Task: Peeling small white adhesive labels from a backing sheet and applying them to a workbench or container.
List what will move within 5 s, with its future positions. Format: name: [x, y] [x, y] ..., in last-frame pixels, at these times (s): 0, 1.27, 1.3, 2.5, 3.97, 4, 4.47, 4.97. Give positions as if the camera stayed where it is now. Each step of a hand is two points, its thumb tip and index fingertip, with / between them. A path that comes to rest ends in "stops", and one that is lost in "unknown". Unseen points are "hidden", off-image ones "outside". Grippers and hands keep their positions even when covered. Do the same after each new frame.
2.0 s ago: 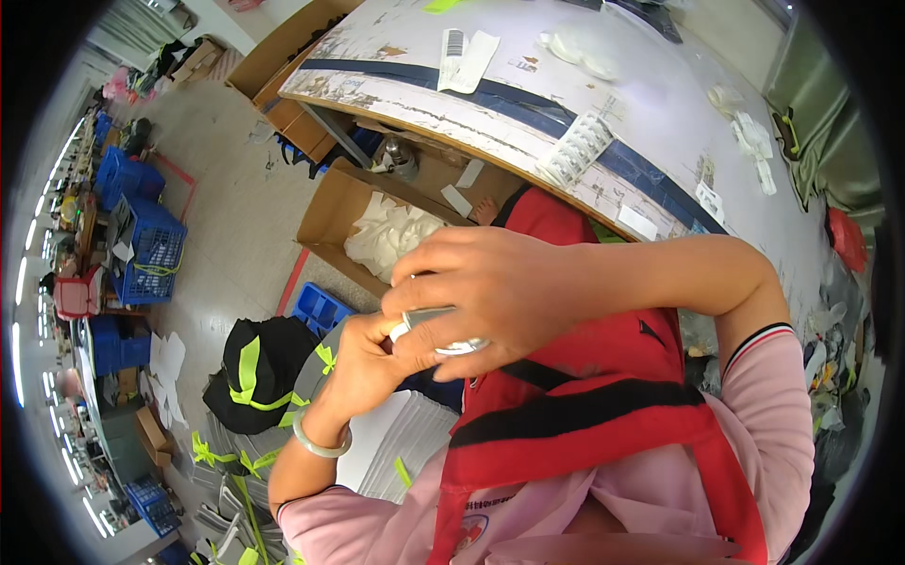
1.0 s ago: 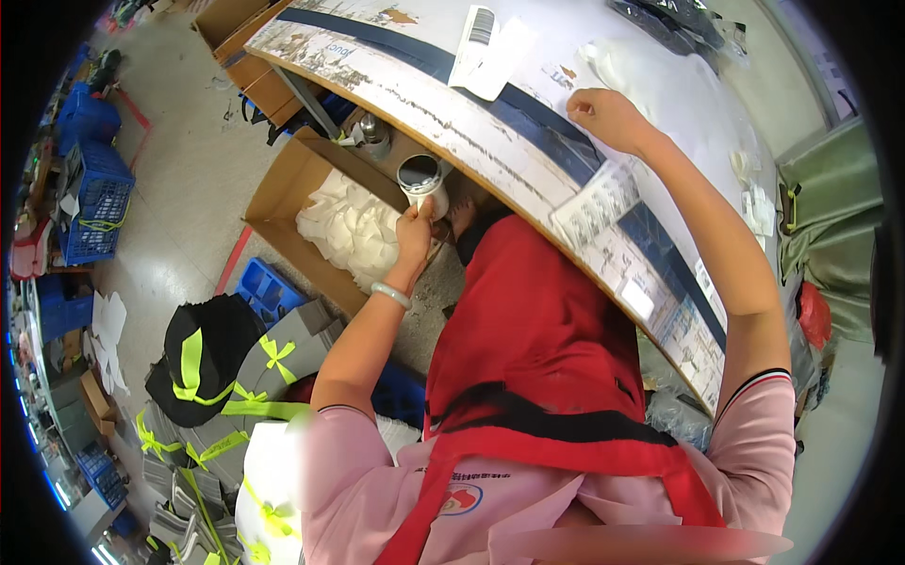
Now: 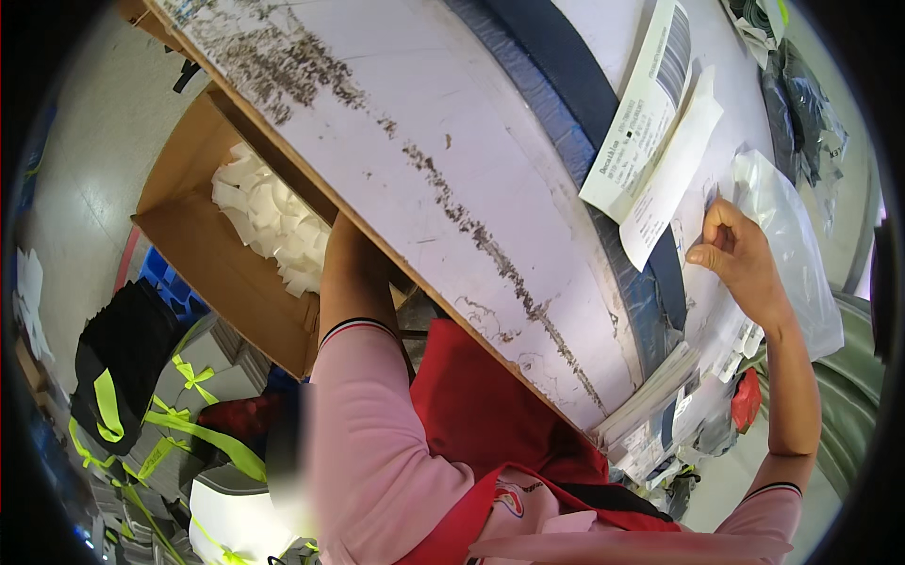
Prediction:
barcode label backing sheet: [645, 395] [645, 395] [645, 395] [580, 552] [565, 530] [565, 530] [565, 526] [557, 510]
small white barcode label: hidden hidden hidden [616, 511] [588, 491] [588, 491] [604, 480] [622, 448]
small white barcode label: hidden hidden hidden [600, 521] [573, 503] [572, 503] [582, 493] [580, 473]
small white barcode label: hidden hidden hidden [581, 534] [559, 515] [558, 515] [567, 504] [562, 486]
small white barcode label: hidden hidden hidden [565, 545] [545, 527] [545, 526] [552, 515] [547, 500]
small white barcode label: hidden hidden hidden [552, 556] [533, 539] [533, 539] [538, 528] [533, 512]
small white barcode label: hidden hidden hidden outside [523, 550] [523, 550] [526, 540] [522, 524]
left hand: [384, 198]/[391, 201] [449, 373]/[454, 364] [464, 379]/[470, 369] [598, 525]/[603, 509] [585, 496]/[586, 490] [585, 496]/[586, 490] [579, 493]/[582, 489] [577, 476]/[578, 468]
right hand: [688, 253]/[721, 248] [664, 415]/[670, 403] [661, 412]/[668, 400] [622, 516]/[614, 509] [602, 493]/[591, 486] [605, 492]/[594, 485] [617, 481]/[610, 474] [631, 452]/[623, 447]

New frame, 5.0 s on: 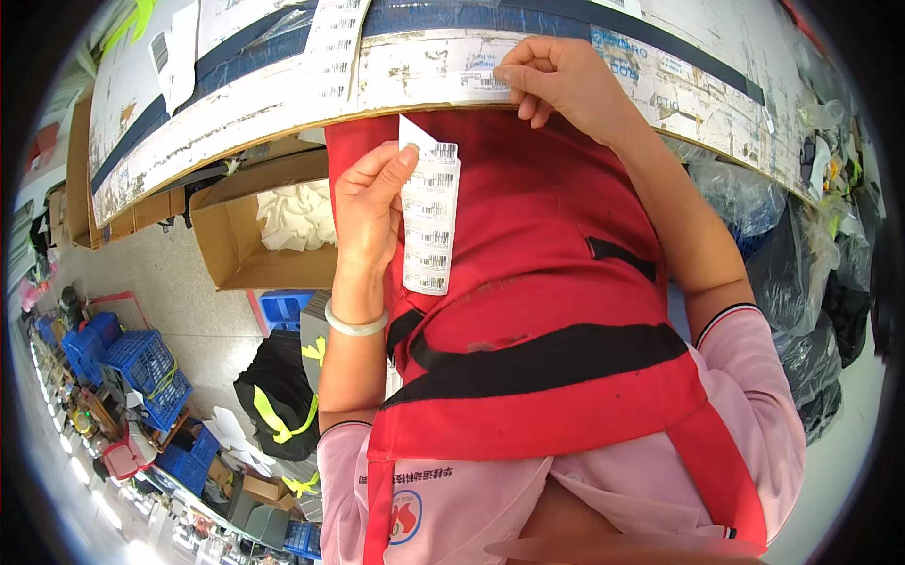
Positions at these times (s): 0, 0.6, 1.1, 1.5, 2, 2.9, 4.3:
small white barcode label: [484, 81] [480, 84] [478, 84] [476, 84] outside hidden hidden
small white barcode label: [437, 150] [438, 151] [440, 153] [446, 152] [446, 142] [431, 178] [479, 84]
small white barcode label: [433, 181] [434, 181] [436, 182] [440, 182] [442, 173] [435, 201] [438, 189]
left hand: [407, 154]/[418, 146] [408, 154]/[418, 147] [411, 157]/[420, 149] [414, 155]/[423, 147] [412, 148]/[422, 142] [403, 132]/[424, 146] [407, 141]/[426, 146]

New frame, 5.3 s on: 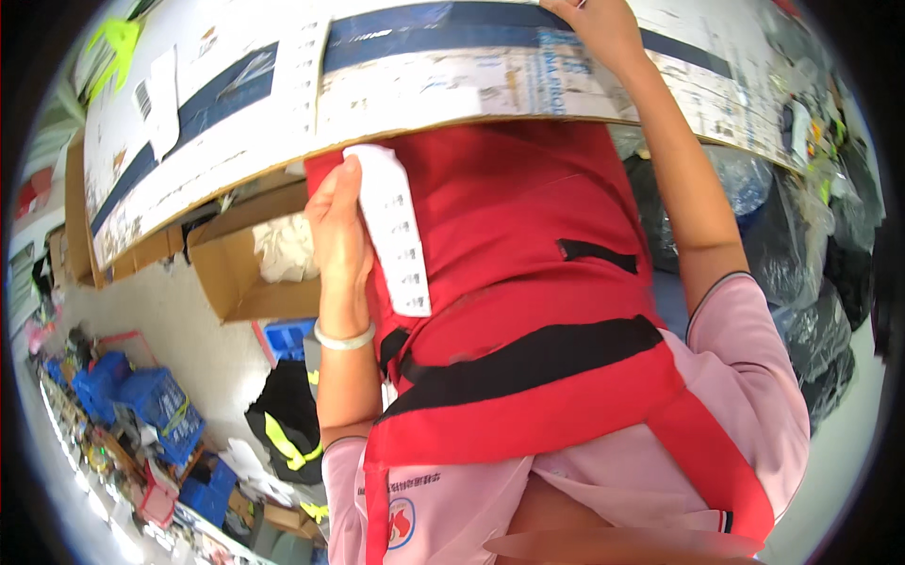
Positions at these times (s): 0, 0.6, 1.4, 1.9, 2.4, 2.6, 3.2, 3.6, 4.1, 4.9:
barcode label backing sheet: [393, 230] [411, 237] [454, 238] [391, 229] [390, 232] [391, 233] [392, 235] [393, 231] [366, 240] [410, 224]
small white barcode label: [390, 202] [382, 192] [415, 195] [445, 108] [437, 103] [438, 103] [433, 105] [437, 100] hidden hidden
small white barcode label: [397, 227] [407, 211] [442, 211] [393, 222] [392, 224] [393, 225] [394, 226] [394, 221] [368, 228] [388, 194]
small white barcode label: [404, 254] [414, 238] [456, 233] [395, 251] [394, 251] [395, 253] [395, 252] [396, 248] [367, 259] [410, 210]
small white barcode label: [409, 280] [425, 264] [469, 257] [396, 275] [396, 276] [396, 277] [396, 277] [398, 274] [365, 290] [419, 234]
left hand: [352, 163]/[374, 157] [400, 205]/[399, 176] [433, 203]/[438, 197] [386, 170]/[400, 169] [383, 174]/[395, 168] [384, 175]/[395, 168] [386, 176]/[397, 170] [385, 172]/[397, 167] [361, 189]/[356, 158] [398, 211]/[400, 194]
right hand: [552, 7]/outside [409, 190]/[417, 196] [438, 177]/[439, 167] [464, 85]/[468, 90] [457, 86]/[462, 96] [457, 87]/[462, 97] [456, 89]/[462, 100] [462, 84]/[466, 94] [579, 7]/[593, 10] [421, 191]/[422, 195]

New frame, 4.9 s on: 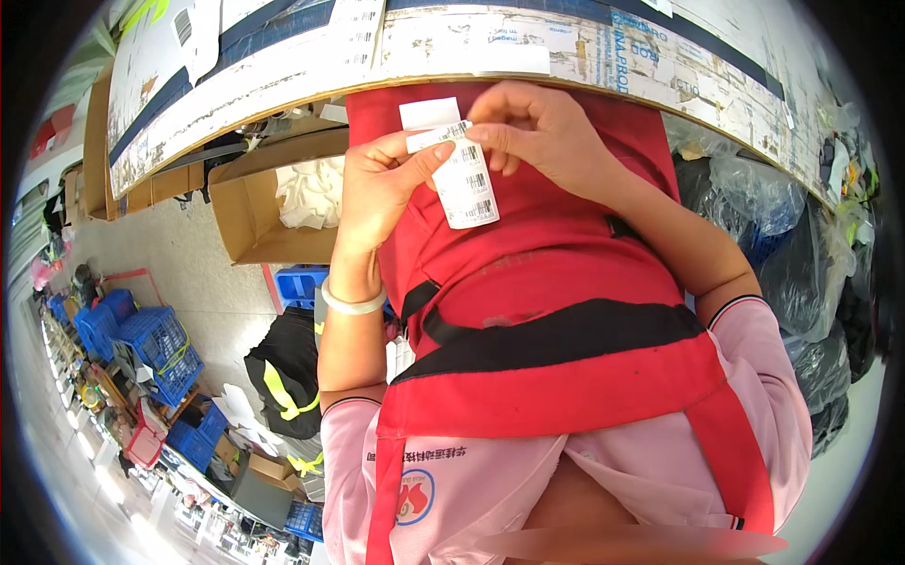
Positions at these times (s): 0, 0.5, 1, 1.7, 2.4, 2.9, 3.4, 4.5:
barcode label backing sheet: [458, 169] [472, 182] [453, 177] [454, 178] [451, 177] [460, 176] [442, 164] [456, 158]
small white barcode label: [440, 136] [501, 67] [501, 55] [497, 58] [520, 45] hidden hidden hidden
small white barcode label: [461, 155] [476, 185] [455, 186] [456, 186] [458, 185] [466, 183] [451, 169] [459, 150]
small white barcode label: [467, 182] [488, 218] [459, 217] [460, 215] [461, 214] [474, 212] [461, 196] [470, 176]
left hand: [448, 155]/[451, 139] [405, 111]/[455, 136] [426, 117]/[449, 127] [429, 119]/[449, 126] [420, 120]/[443, 125] [440, 153]/[435, 114] [420, 140]/[427, 114] [434, 140]/[444, 119]
right hand: [477, 136]/[476, 143] [523, 66]/[520, 69] [526, 45]/[528, 56] [519, 46]/[525, 57] [550, 29]/[547, 39] outside [475, 56]/[464, 60] [476, 162]/[480, 169]

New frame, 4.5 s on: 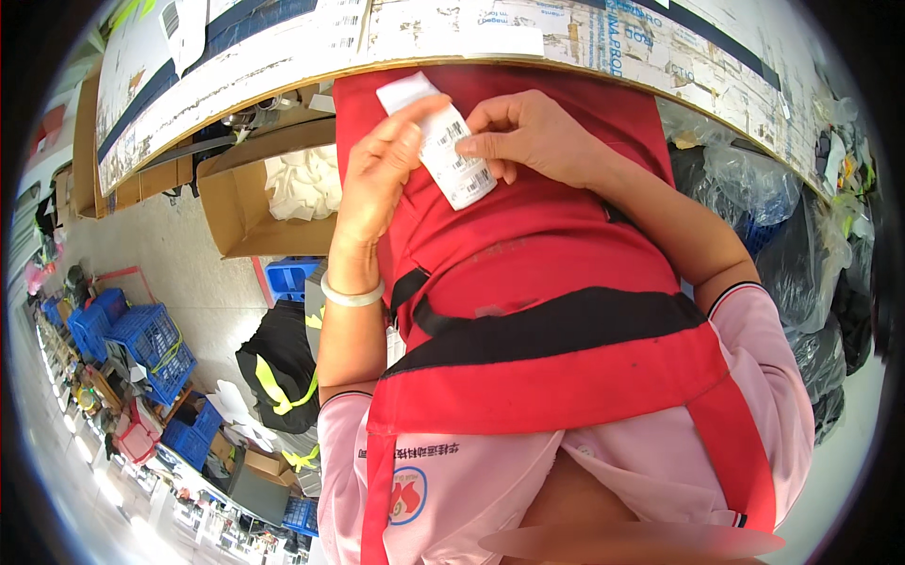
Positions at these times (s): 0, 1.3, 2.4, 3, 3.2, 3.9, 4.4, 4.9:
barcode label backing sheet: [444, 143] [434, 146] [442, 154] [453, 147] [471, 140] [448, 137] [436, 150] [442, 149]
small white barcode label: [447, 134] [493, 37] [491, 41] [489, 40] [489, 41] outside [473, 108] [565, 6]
small white barcode label: [458, 161] [446, 178] [453, 180] [457, 171] [475, 158] [455, 161] [439, 188] [462, 175]
left hand: [421, 125]/[432, 103] [428, 116]/[446, 124] [440, 127]/[452, 128] [453, 120]/[459, 83] [469, 109]/[471, 54] [445, 116]/[454, 98] [441, 121]/[447, 119] [427, 140]/[420, 105]
right hand: [465, 147]/[469, 154] [521, 26]/[520, 34] [516, 31]/[521, 45] [516, 34]/[524, 44] [517, 35]/[525, 45] outside [521, 69]/[507, 63] [595, 15]/[589, 9]

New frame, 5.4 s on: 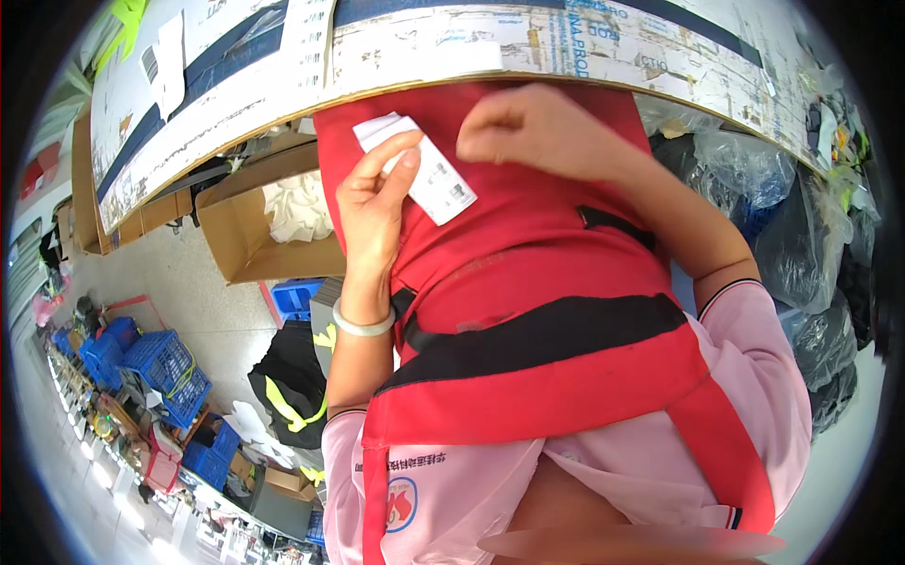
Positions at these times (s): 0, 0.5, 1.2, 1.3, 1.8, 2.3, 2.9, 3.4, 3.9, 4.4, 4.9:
barcode label backing sheet: [423, 169] [419, 164] [412, 165] [411, 167] [417, 169] [422, 151] [442, 131] [429, 147] [423, 151] [405, 153] [404, 152]
small white barcode label: [436, 172] [427, 172] [466, 65] [457, 66] [456, 58] [454, 60] [469, 48] [456, 122] [460, 128] outside hidden
left hand: [413, 156]/[414, 136] [441, 183]/[441, 165] [399, 146]/[429, 162] [401, 146]/[428, 160] [412, 151]/[433, 159] [423, 141]/[427, 104] [439, 123]/[441, 86] [425, 128]/[437, 120] [433, 144]/[438, 135] [419, 160]/[420, 151] [417, 160]/[419, 152]
right hand: [471, 146]/[473, 145] [451, 155]/[451, 157] [485, 39]/[486, 47] [483, 42]/[484, 48] [481, 46]/[485, 56] [477, 47]/[485, 58] [499, 37]/[504, 48] [481, 109]/[481, 113] [480, 114]/[465, 106] outside [554, 46]/[550, 36]

